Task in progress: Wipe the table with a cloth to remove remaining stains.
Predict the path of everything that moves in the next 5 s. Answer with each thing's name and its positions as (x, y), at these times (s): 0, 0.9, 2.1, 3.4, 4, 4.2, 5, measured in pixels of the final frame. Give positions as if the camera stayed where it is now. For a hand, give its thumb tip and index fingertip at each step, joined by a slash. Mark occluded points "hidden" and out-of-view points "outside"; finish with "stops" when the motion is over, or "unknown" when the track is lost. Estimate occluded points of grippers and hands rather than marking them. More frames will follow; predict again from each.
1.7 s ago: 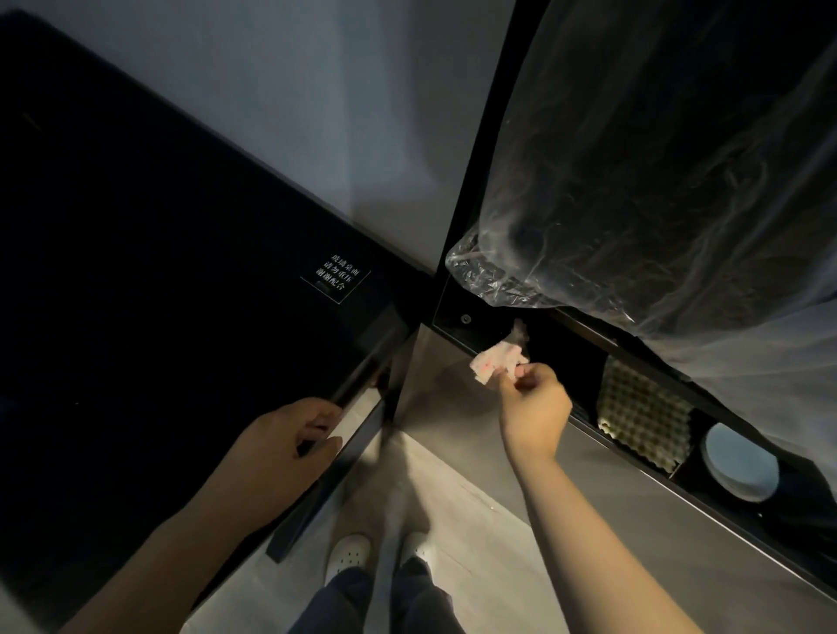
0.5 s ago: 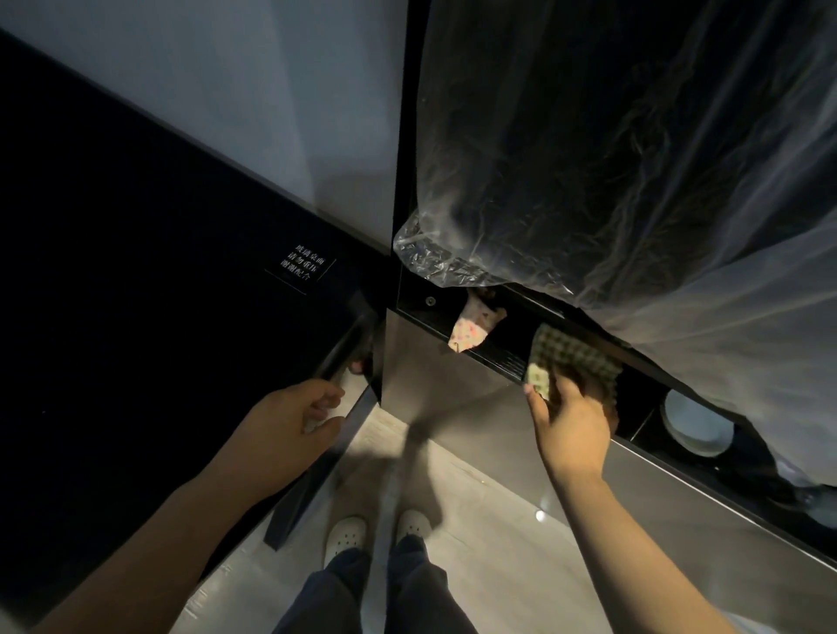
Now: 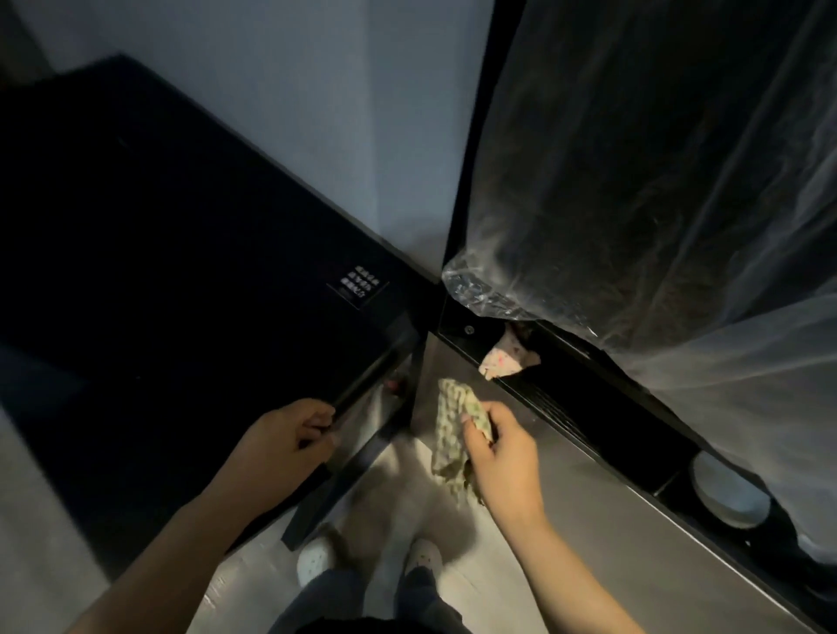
green checkered cloth: (458, 431) (324, 385) (413, 274) (369, 321) (373, 309) (406, 296) (424, 292)
left hand: (334, 437)/(339, 409) (176, 429)/(184, 403) (274, 315)/(280, 302) (247, 349)/(268, 321) (219, 349)/(240, 345) (221, 351)/(242, 344) (222, 354)/(247, 341)
right hand: (466, 419)/(463, 416) (351, 363)/(355, 369) (406, 294)/(413, 282) (365, 350)/(373, 329) (378, 337)/(389, 313) (407, 315)/(416, 296) (425, 313)/(443, 291)

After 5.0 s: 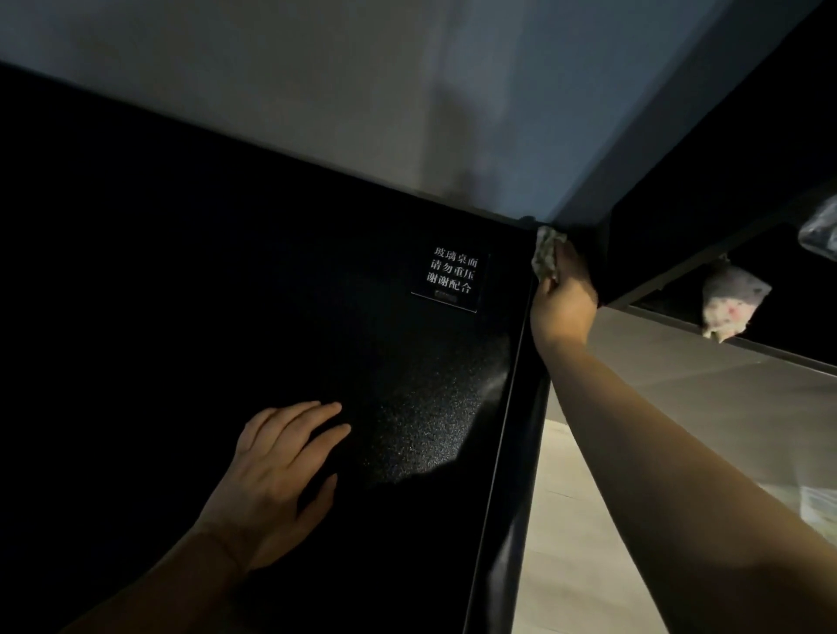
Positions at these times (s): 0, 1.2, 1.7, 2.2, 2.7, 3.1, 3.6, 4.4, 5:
green checkered cloth: (548, 254) (509, 474) (500, 510) (477, 557) outside outside outside (495, 427) (523, 230)
left hand: (335, 472)/(344, 428) (335, 477)/(341, 430) (333, 476)/(342, 427) (309, 514)/(315, 463) outside outside outside (323, 551)/(320, 480) (357, 449)/(358, 398)
right hand: (552, 280)/(561, 241) (519, 471)/(518, 464) (507, 519)/(511, 511) (484, 567)/(487, 571) outside outside outside (513, 423)/(513, 415) (542, 232)/(544, 225)

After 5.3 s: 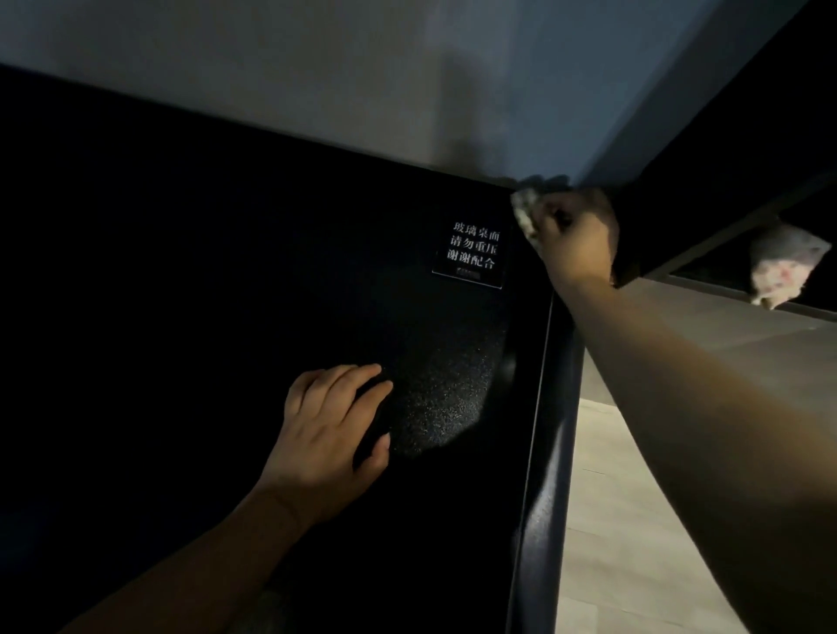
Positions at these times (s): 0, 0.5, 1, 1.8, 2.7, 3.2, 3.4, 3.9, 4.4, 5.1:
green checkered cloth: (526, 216) (519, 232) (513, 313) (473, 426) outside outside outside (514, 310) (512, 192) (449, 210)
left hand: (384, 437)/(383, 385) (384, 436)/(383, 386) (379, 452)/(375, 403) (323, 556)/(332, 494) outside/(273, 576) outside outside (289, 396)/(295, 358) (320, 329)/(314, 285) (317, 327)/(315, 291)
right hand: (541, 211)/(539, 207) (532, 219)/(537, 216) (523, 317)/(524, 310) (473, 443)/(480, 433) outside outside outside (521, 284)/(529, 279) (522, 195)/(527, 187) (454, 211)/(455, 207)

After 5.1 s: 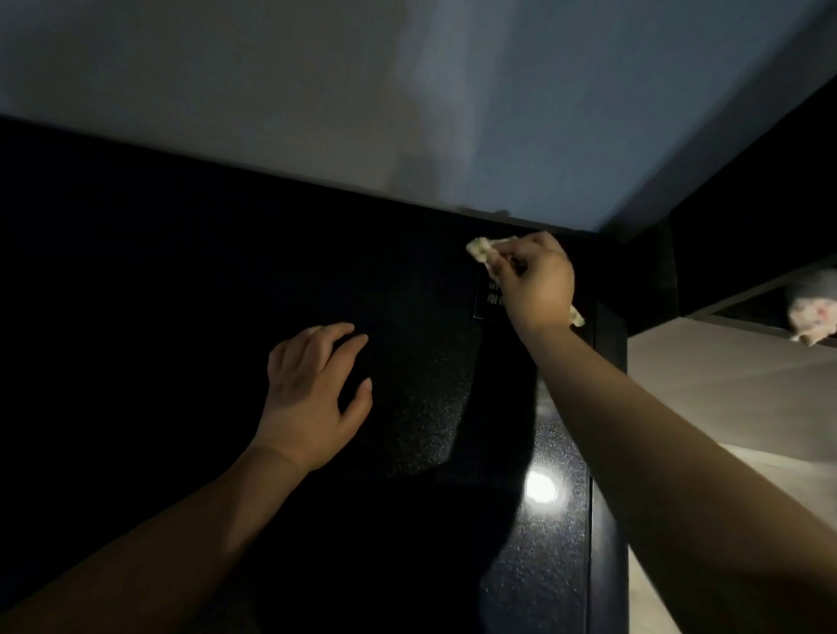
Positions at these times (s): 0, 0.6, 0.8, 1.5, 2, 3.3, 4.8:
green checkered cloth: (485, 254) (498, 301) (460, 377) (438, 459) (474, 431) outside (472, 494)
left hand: (366, 379)/(358, 340) (363, 385)/(359, 345) (359, 397)/(357, 357) (328, 464)/(332, 415) (319, 493)/(323, 438) outside/(272, 568) (222, 550)/(234, 488)
right hand: (491, 254)/(491, 250) (501, 309)/(503, 301) (464, 389)/(462, 382) (440, 475)/(444, 463) (473, 449)/(482, 426) outside (487, 476)/(491, 451)

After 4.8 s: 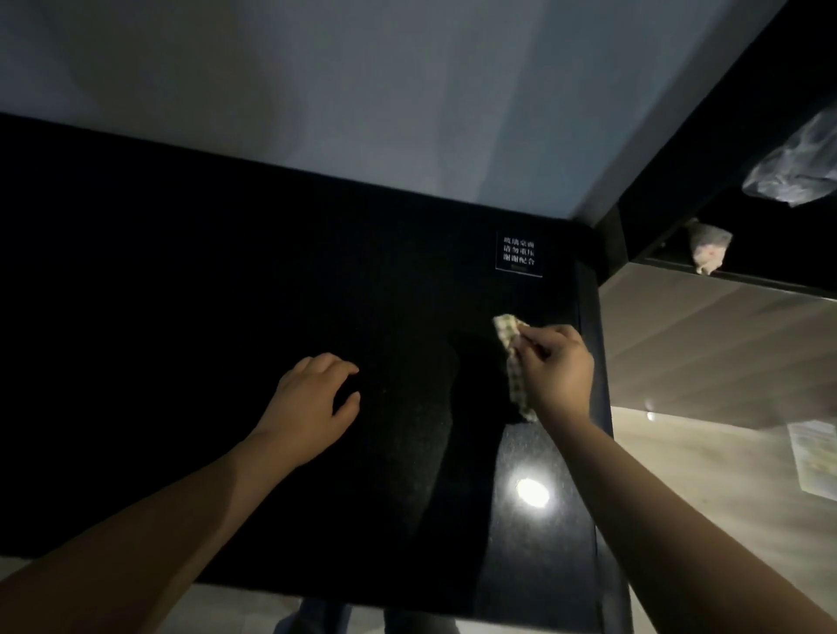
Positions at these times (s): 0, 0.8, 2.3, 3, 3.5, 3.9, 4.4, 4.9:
green checkered cloth: (511, 356) (480, 217) (457, 324) (478, 359) (434, 418) (437, 455) (440, 477) (411, 618)
left hand: (362, 386)/(361, 358) (395, 321)/(383, 306) (391, 341)/(386, 309) (370, 380)/(362, 336) (369, 390)/(360, 341) (358, 439)/(359, 385) (339, 509)/(339, 446) (339, 545)/(327, 478)
right hand: (521, 340)/(521, 328) (484, 215)/(484, 211) (461, 332)/(458, 323) (479, 357)/(477, 349) (439, 430)/(437, 422) (439, 470)/(439, 459) (441, 498)/(441, 484) (425, 631)/(418, 623)

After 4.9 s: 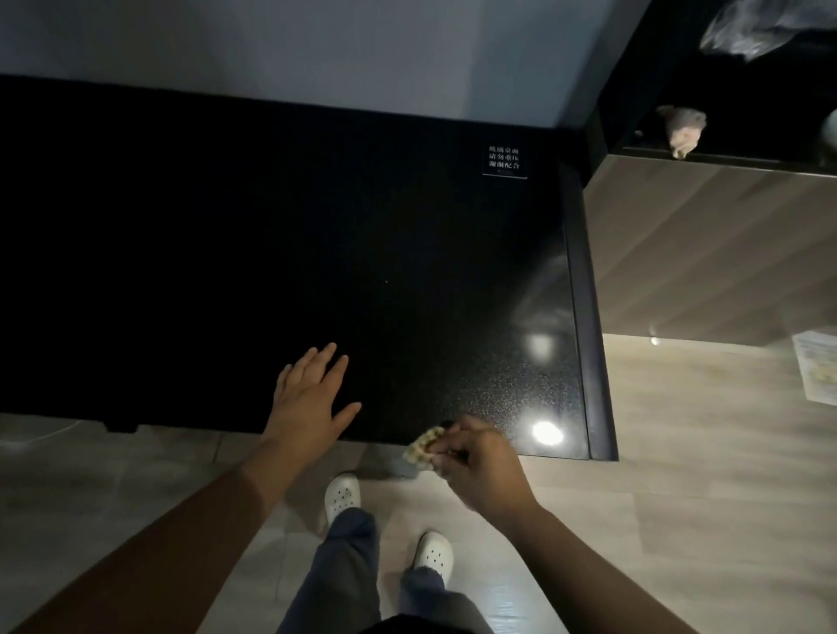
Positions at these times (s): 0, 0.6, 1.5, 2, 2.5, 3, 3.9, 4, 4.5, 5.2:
green checkered cloth: (424, 448) (462, 304) (455, 134) (428, 170) (411, 166) (410, 191) (426, 218) (432, 215) (439, 229) (425, 266)
left hand: (358, 398)/(343, 350) (331, 318)/(324, 290) (363, 219)/(347, 198) (362, 219)/(347, 205) (364, 218)/(348, 203) (363, 220)/(349, 192) (348, 264)/(341, 235) (347, 265)/(341, 236) (347, 264)/(341, 233) (324, 307)/(325, 274)
right hand: (436, 457)/(430, 452) (463, 284)/(467, 272) (459, 117)/(463, 118) (431, 165)/(429, 165) (413, 167)/(411, 164) (413, 192)/(409, 187) (427, 205)/(421, 204) (432, 198)/(431, 195) (435, 213)/(433, 214) (428, 254)/(427, 249)

